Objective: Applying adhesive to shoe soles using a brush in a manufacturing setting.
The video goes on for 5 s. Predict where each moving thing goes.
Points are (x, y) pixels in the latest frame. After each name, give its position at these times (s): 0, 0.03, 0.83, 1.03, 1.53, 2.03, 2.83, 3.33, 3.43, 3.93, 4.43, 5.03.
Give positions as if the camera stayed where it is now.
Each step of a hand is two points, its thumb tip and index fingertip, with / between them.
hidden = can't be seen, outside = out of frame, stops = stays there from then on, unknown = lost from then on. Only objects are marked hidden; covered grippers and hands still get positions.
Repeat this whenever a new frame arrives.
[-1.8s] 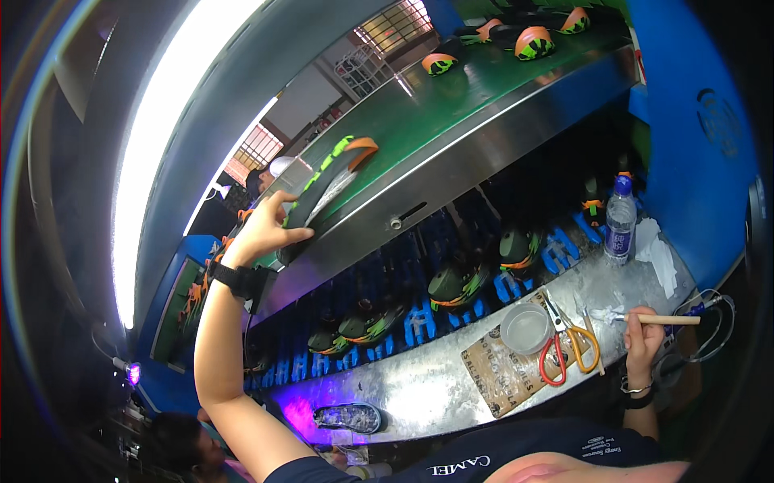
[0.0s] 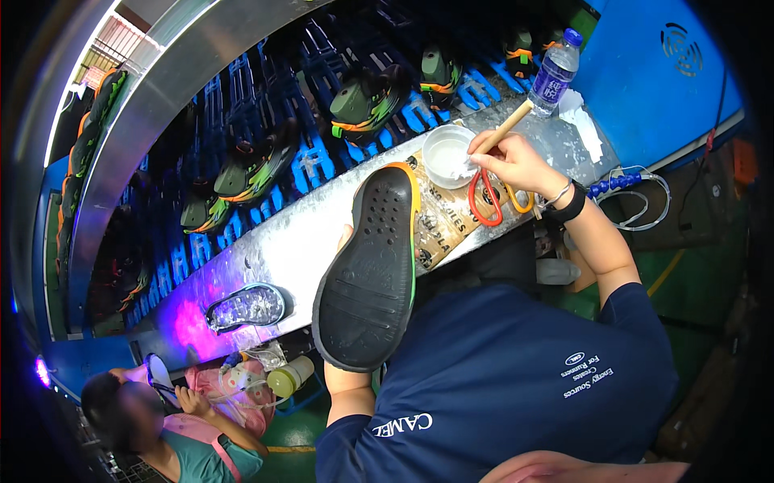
wooden-handled glue brush: (499, 133) (502, 132) (504, 151) (503, 151) (509, 162) (523, 152) (518, 178) (513, 197) (516, 210) (523, 232) (519, 153) (588, 179)
black shoe sole with orange and green trim: (369, 268) (369, 268) (395, 278) (397, 281) (402, 278) (401, 282) (404, 270) (396, 261) (394, 256) (386, 247) (392, 248) (213, 55)
left hand: (340, 233)/(386, 217) (341, 232)/(387, 217) (379, 224)/(416, 218) (384, 222)/(420, 218) (375, 222)/(409, 215) (377, 226)/(399, 205) (383, 215)/(384, 184) (379, 205)/(370, 170) (375, 202)/(362, 166) (369, 192)/(351, 156) (380, 194)/(366, 152) (120, 86)/(141, 39)
right hand: (476, 156)/(474, 152) (476, 157)/(474, 153) (467, 170)/(463, 164) (461, 169)/(457, 166) (470, 179)/(468, 176) (480, 164)/(475, 162) (464, 206)/(458, 204) (461, 218)/(459, 218) (463, 230)/(461, 230) (471, 262)/(469, 259) (474, 162)/(469, 157) (563, 178)/(558, 167)

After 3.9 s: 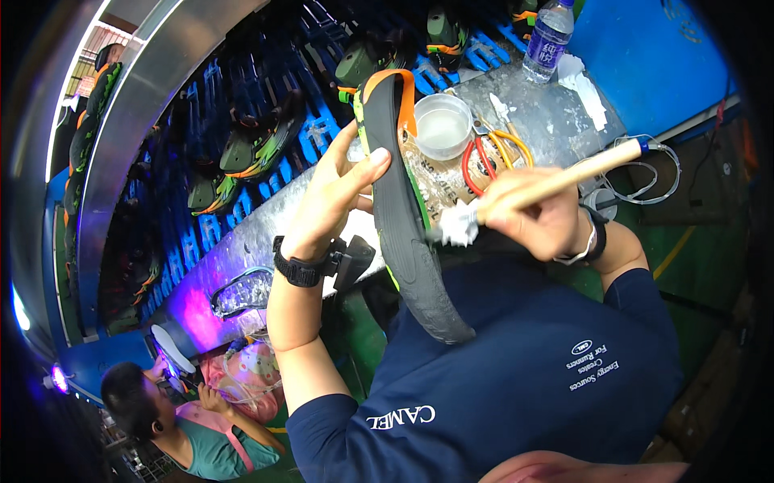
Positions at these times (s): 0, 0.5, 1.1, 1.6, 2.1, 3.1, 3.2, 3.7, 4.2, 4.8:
wooden-handled glue brush: (542, 190) (532, 113) (601, 141) (594, 145) (598, 139) (573, 138) (576, 137) (562, 136) (567, 137) (498, 89)
black shoe sole with orange and green trim: (403, 211) (409, 211) (219, 26) outside outside outside outside outside outside hidden
black shoe sole with orange and green trim: hidden hidden hidden (82, 70) (90, 71) (98, 73) (95, 74) (112, 36) hidden (311, 264)
left hand: (384, 154)/(362, 122) (396, 154)/(378, 117) (124, 64)/(141, 21) outside/(142, 3) unknown
right hand: (491, 221)/(489, 218) (488, 122)/(483, 117) (577, 139)/(572, 129) (576, 143)/(570, 136) (583, 134)/(579, 131) (557, 131)/(553, 128) (556, 131)/(551, 128) (546, 135)/(541, 131) (551, 134)/(546, 131) (470, 108)/(467, 101)

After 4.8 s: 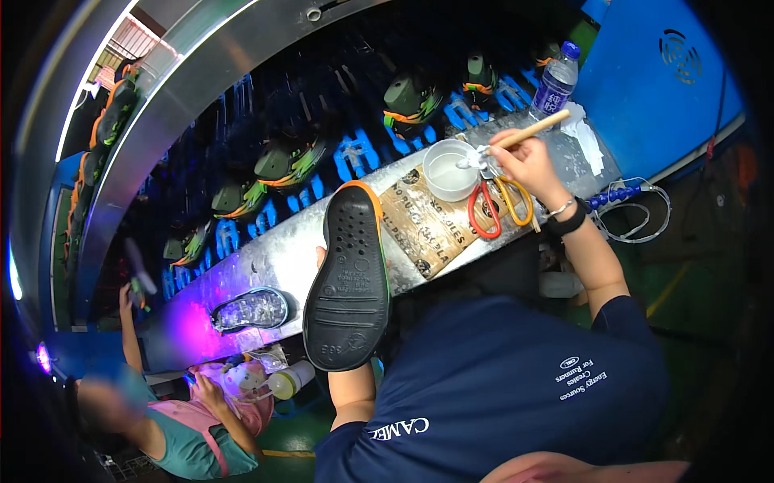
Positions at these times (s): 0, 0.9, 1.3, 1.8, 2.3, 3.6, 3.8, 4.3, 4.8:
wooden-handled glue brush: (518, 136) (492, 141) (493, 143) (493, 173) (487, 167) (487, 178) (487, 192) (487, 204) (489, 260)
black shoe sole with orange and green trim: (347, 278) (354, 285) (366, 283) (382, 289) (381, 296) (374, 289) (374, 287) (367, 283) (358, 272)
left hand: (319, 247)/(363, 233) (333, 243)/(382, 233) (346, 234)/(393, 227) (361, 231)/(403, 228) (364, 231)/(402, 230) (366, 226)/(387, 215) (366, 224)/(384, 209) (362, 218)/(372, 198) (351, 205)/(360, 185)
right hand: (494, 152)/(491, 145) (471, 168)/(471, 163) (469, 167)/(468, 162) (464, 189)/(458, 184) (451, 183)/(445, 177) (449, 203)/(445, 196) (449, 217)/(446, 213) (447, 224)/(443, 222) (450, 283)/(443, 278)

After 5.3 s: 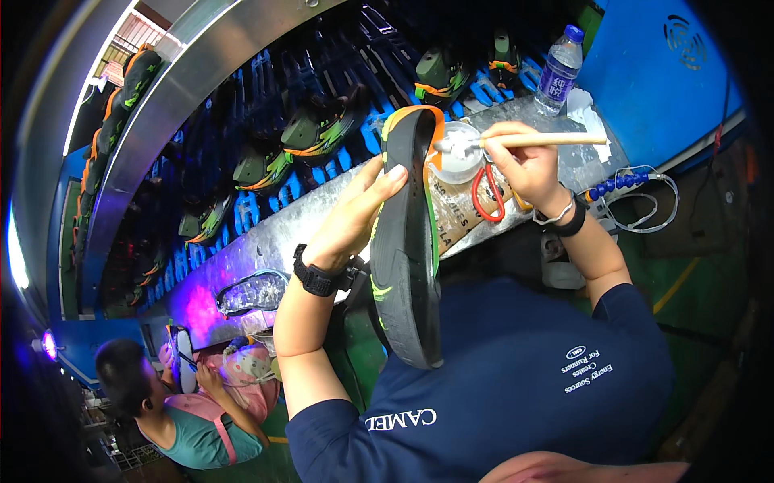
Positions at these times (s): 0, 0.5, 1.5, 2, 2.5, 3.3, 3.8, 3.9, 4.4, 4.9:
wooden-handled glue brush: (526, 140) (533, 140) (569, 160) (584, 162) (572, 157) (582, 171) (524, 131) (504, 123) (489, 117) (503, 110)
black shoe sole with orange and green trim: (408, 237) (397, 218) outside outside outside outside hidden hidden hidden hidden
black shoe sole with orange and green trim: hidden hidden (139, 64) (139, 64) (139, 59) (106, 53) (199, 196) (267, 221) (343, 221) (325, 145)
left hand: (405, 170)/(405, 155) (377, 150)/(392, 151) outside outside (160, 59)/(114, 93) (109, 38)/(86, 54) (149, 226)/(188, 164) (217, 239)/(251, 187) (309, 231)/(348, 206) (341, 191)/(328, 152)
right hand: (489, 150)/(485, 144) (507, 151)/(500, 143) (552, 161)/(547, 153) (566, 158)/(563, 153) (558, 156)/(553, 152) (567, 170)/(562, 163) (498, 142)/(497, 138) (477, 138)/(478, 135) (468, 137)/(467, 135) (477, 132)/(475, 125)

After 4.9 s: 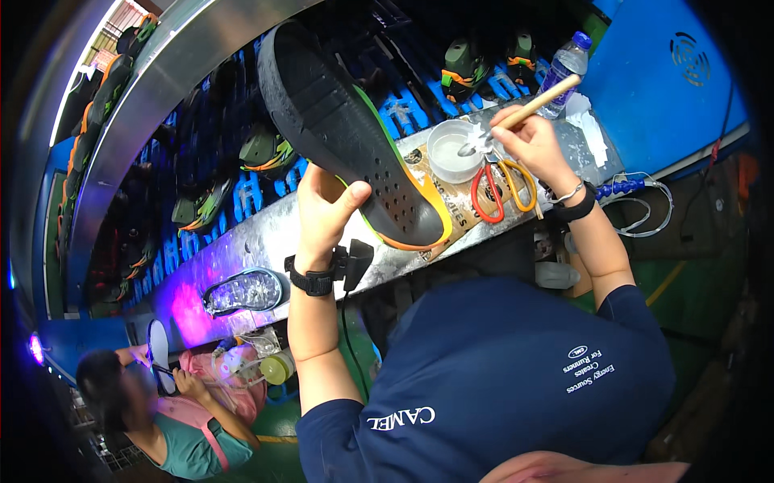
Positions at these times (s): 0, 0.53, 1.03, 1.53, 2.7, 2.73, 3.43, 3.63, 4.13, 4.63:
wooden-handled glue brush: (520, 116) (534, 163) (539, 168) (548, 174) (546, 153) (549, 153) (549, 153) (552, 138) (547, 136) (618, 200)
black shoe sole with orange and green trim: (348, 139) (372, 126) (379, 117) (390, 119) (394, 131) (396, 130) (411, 148) (420, 155) (425, 163) (415, 177)
left hand: (366, 187)/(349, 146) (408, 205)/(382, 136) (421, 214)/(380, 130) (403, 209)/(375, 158) (416, 173)/(389, 120) (416, 172)/(390, 119) (428, 196)/(409, 144) (434, 207)/(417, 152) (435, 212)/(421, 158) (389, 167)/(406, 158)
right hand: (494, 135)/(492, 128) (492, 195)/(486, 184) (493, 192)/(488, 181) (500, 198)/(500, 191) (501, 177)/(498, 171) (502, 174)/(499, 167) (489, 165)/(490, 161) (491, 148)/(495, 143) (489, 133)/(490, 130) (571, 192)/(576, 185)

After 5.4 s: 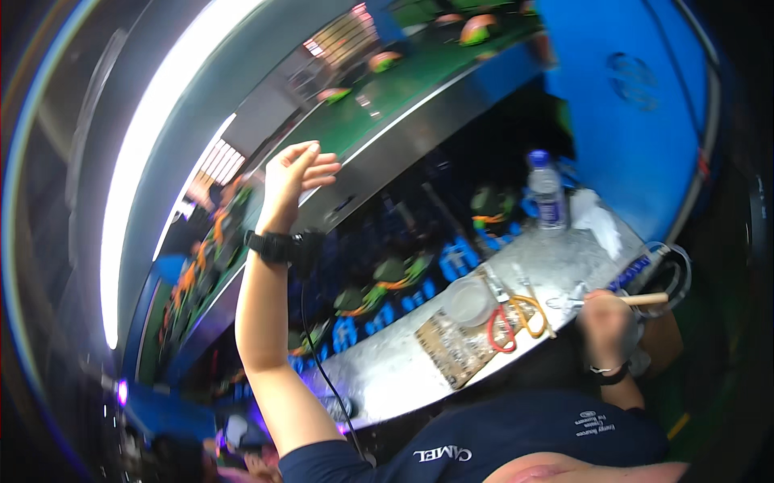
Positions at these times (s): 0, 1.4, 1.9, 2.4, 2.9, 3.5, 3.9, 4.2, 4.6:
wooden-handled glue brush: (611, 301) (575, 292) (556, 301) (508, 265) (499, 261) (495, 301) (492, 303) (497, 311) (500, 315)
black shoe sole with orange and green trim: hidden (204, 211) (247, 285) (404, 365) (390, 348) (375, 305) (378, 309) (374, 300) (402, 299)
left hand: (313, 147)/(317, 145) (205, 211)/(195, 202) (214, 292)/(234, 271) (375, 371)/(411, 355) (378, 365)/(388, 341) (404, 354)/(383, 316) (406, 360)/(386, 317) (406, 360)/(385, 323) (399, 355)/(384, 333)
right hand: (586, 307)/(588, 299) (568, 294)/(561, 286) (554, 307)/(549, 300) (491, 281)/(491, 275) (481, 285)/(482, 280) (473, 321)/(470, 315) (465, 320)/(461, 315) (468, 329)/(464, 323) (471, 337)/(468, 331)

